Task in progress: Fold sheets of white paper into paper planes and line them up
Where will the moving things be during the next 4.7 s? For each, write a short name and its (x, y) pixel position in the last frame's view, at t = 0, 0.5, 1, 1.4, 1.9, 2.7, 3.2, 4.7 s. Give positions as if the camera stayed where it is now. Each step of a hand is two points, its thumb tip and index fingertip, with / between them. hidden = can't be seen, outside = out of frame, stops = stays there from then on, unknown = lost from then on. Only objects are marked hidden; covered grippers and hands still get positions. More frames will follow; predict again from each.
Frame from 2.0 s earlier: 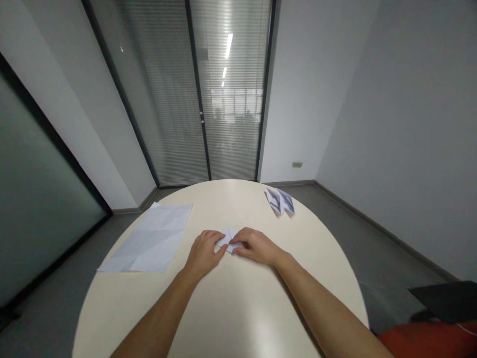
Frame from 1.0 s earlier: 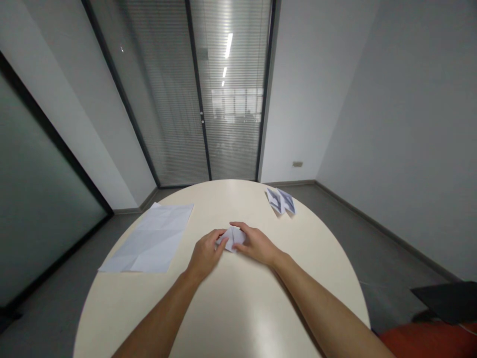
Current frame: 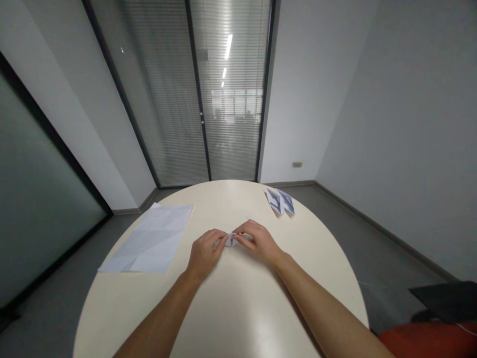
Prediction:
folded white paper boat: (231, 240) (231, 241) (227, 241) (227, 231) (227, 229) (233, 238) stops
left hand: (226, 237)/(229, 239) (227, 238)/(230, 240) (220, 233)/(222, 234) (206, 226)/(207, 225) (201, 227)/(201, 228) (227, 247)/(233, 235) (227, 247)/(233, 240) (232, 249)/(234, 238)
right hand: (235, 236)/(233, 236) (234, 239)/(230, 239) (237, 231)/(234, 232) (249, 218)/(248, 219) (252, 216)/(252, 219) (254, 228)/(251, 227) (237, 243)/(232, 240) (240, 247)/(237, 237)

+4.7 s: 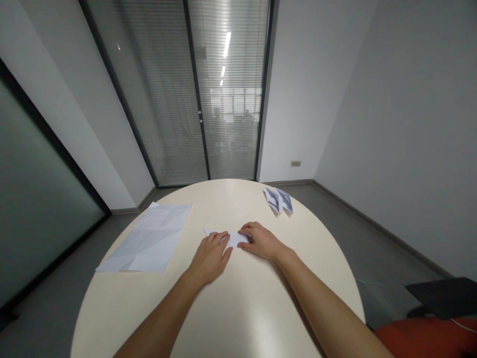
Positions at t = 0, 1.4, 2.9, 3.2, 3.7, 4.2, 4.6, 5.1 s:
folded white paper boat: (232, 240) (242, 211) (259, 204) (259, 203) (258, 202) (261, 200) stops
creased white paper sheet: (148, 238) (148, 238) (148, 238) (148, 238) (148, 238) (148, 238) (148, 238) (175, 234)
left hand: (231, 248)/(233, 237) (223, 246)/(222, 230) unknown
right hand: (239, 245)/(237, 236) (255, 223)/(251, 220) (266, 224)/(264, 218) (263, 223)/(263, 215) (263, 221)/(263, 214) (260, 218)/(263, 207) (260, 219)/(260, 209) (252, 223)/(249, 215)

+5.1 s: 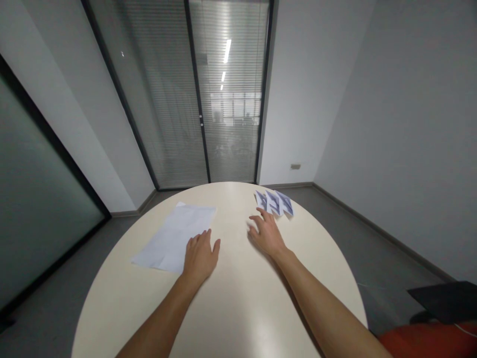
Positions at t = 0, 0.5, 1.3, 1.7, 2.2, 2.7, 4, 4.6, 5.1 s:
creased white paper sheet: (177, 238) (213, 244) (240, 270) (241, 281) (232, 263) (230, 247) (229, 240) (232, 243) (233, 244)
left hand: (216, 241)/(210, 232) (227, 247)/(232, 237) (230, 255)/(233, 253) (224, 251)/(224, 237) (220, 246)/(217, 233) (227, 251)/(224, 236) (234, 264)/(233, 243) (230, 261)/(230, 241) (232, 259)/(229, 238)
right hand: (253, 227)/(250, 219) (240, 242)/(234, 235) (237, 252)/(228, 241) (233, 256)/(231, 234) (233, 256)/(233, 233) (235, 249)/(234, 231) (235, 245)/(238, 228) (239, 245)/(240, 236) (233, 258)/(232, 233)

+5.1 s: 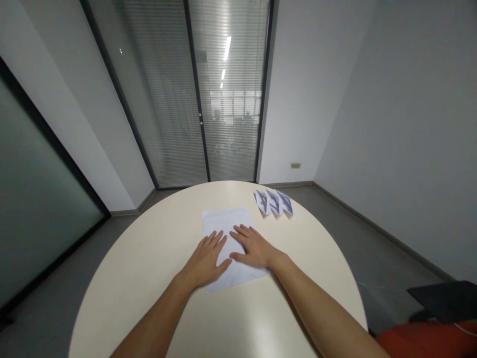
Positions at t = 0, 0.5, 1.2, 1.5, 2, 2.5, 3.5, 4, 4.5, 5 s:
creased white paper sheet: (231, 244) (232, 262) (229, 259) (227, 249) (223, 239) (223, 236) (226, 231) (226, 229) stops
left hand: (230, 259)/(227, 238) (223, 257)/(228, 249) (222, 254)/(223, 237) (222, 249)/(222, 235) (222, 248)/(219, 235) (218, 244)/(217, 235) (222, 247)/(224, 240) (224, 259)/(227, 244) (220, 247)/(222, 245) (215, 241)/(215, 238)
right hand: (231, 258)/(231, 233) (236, 254)/(230, 239) (237, 247)/(232, 234) (236, 248)/(233, 233) (234, 254)/(229, 245) (234, 277)/(225, 250) (235, 264)/(230, 246) (236, 254)/(233, 243) (240, 248)/(238, 243) (245, 234)/(246, 237)

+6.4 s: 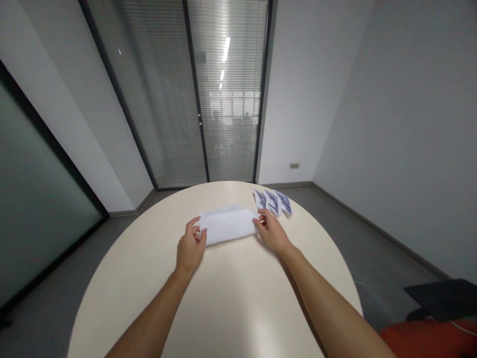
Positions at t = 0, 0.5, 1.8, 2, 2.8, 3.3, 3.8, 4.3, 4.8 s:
creased white paper sheet: (228, 226) (225, 225) (224, 227) (225, 228) (228, 240) (232, 243) (234, 244) (229, 240) (227, 236)
left hand: (205, 229)/(199, 219) (200, 226)/(193, 218) (199, 229)/(191, 219) (199, 228)/(191, 218) (222, 249)/(225, 238) (225, 251)/(231, 240) (225, 253)/(234, 246) (229, 252)/(229, 240) (229, 255)/(229, 240)
right hand: (255, 219)/(256, 213) (253, 223)/(253, 209) (252, 225)/(250, 214) (253, 226)/(250, 216) (251, 227)/(249, 221) (238, 242)/(236, 227) (244, 237)/(242, 225) (240, 242)/(235, 232) (241, 239)/(238, 230)

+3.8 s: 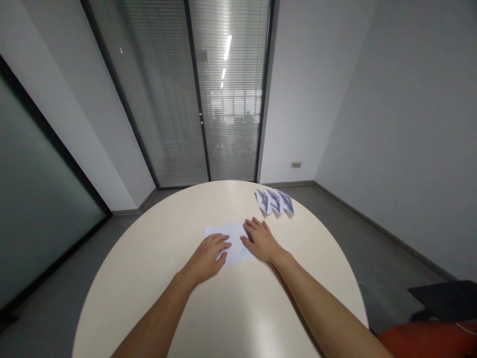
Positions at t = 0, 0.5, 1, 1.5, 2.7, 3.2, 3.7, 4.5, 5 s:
creased white paper sheet: (233, 244) (229, 240) (227, 236) (225, 231) (227, 225) (234, 258) (227, 241) stops
left hand: (224, 253)/(233, 246) (228, 252)/(229, 240) (228, 254)/(228, 240) (225, 245)/(227, 244) (205, 224)/(205, 228) (214, 237)/(221, 234) (221, 245)/(224, 237) (221, 244)/(220, 233) (220, 246)/(223, 232)
right hand: (243, 238)/(242, 226) (239, 242)/(235, 232) (241, 239)/(237, 230) (237, 239)/(233, 242) (252, 217)/(252, 212) (246, 226)/(245, 218) (234, 247)/(229, 237) (233, 272)/(228, 237) (234, 275)/(226, 240)

